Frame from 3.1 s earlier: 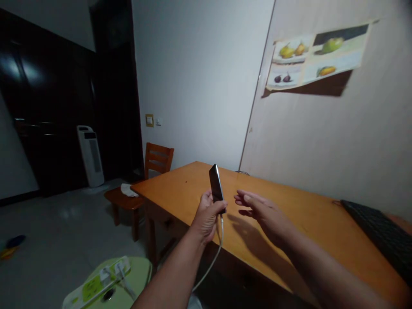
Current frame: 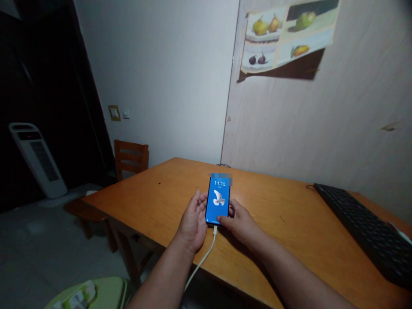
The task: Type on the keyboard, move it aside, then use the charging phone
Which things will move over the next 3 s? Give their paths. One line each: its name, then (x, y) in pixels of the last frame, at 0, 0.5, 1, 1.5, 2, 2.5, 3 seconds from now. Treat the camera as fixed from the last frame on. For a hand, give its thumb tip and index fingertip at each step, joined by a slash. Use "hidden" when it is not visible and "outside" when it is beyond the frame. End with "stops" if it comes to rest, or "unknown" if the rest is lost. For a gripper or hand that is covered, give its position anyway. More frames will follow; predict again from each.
black smartphone: (218, 201) (218, 201) (220, 201) (224, 202) (234, 198) stops
white charging cable: (203, 260) (202, 260) (202, 261) (209, 256) (209, 271) (208, 294) outside
left hand: (200, 191)/(210, 194) (200, 191)/(209, 194) (200, 191)/(211, 194) (205, 192)/(219, 194) (225, 204)/(230, 204) (232, 227)/(236, 230) (230, 229)/(235, 236)
right hand: (218, 219)/(219, 204) (218, 216)/(218, 204) (232, 194)/(219, 199) (238, 192)/(222, 193) (243, 192)/(230, 191) (244, 191)/(232, 193) (242, 195)/(233, 194)

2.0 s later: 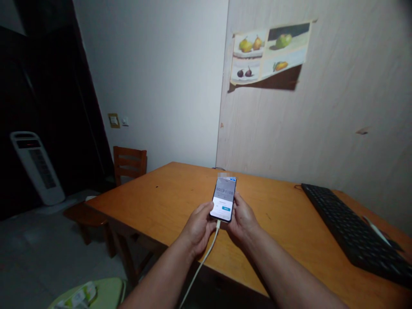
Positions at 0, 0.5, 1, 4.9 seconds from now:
black smartphone: (223, 198) (223, 198) (225, 201) (220, 211)
white charging cable: (202, 264) (200, 284) (197, 304) outside
left hand: (215, 203)/(220, 203) (221, 224)/(225, 226) (219, 225)/(223, 231) (40, 292)/(27, 300)
right hand: (233, 192)/(221, 192) (233, 192)/(222, 193) (232, 196)/(224, 195) (226, 203)/(217, 202)

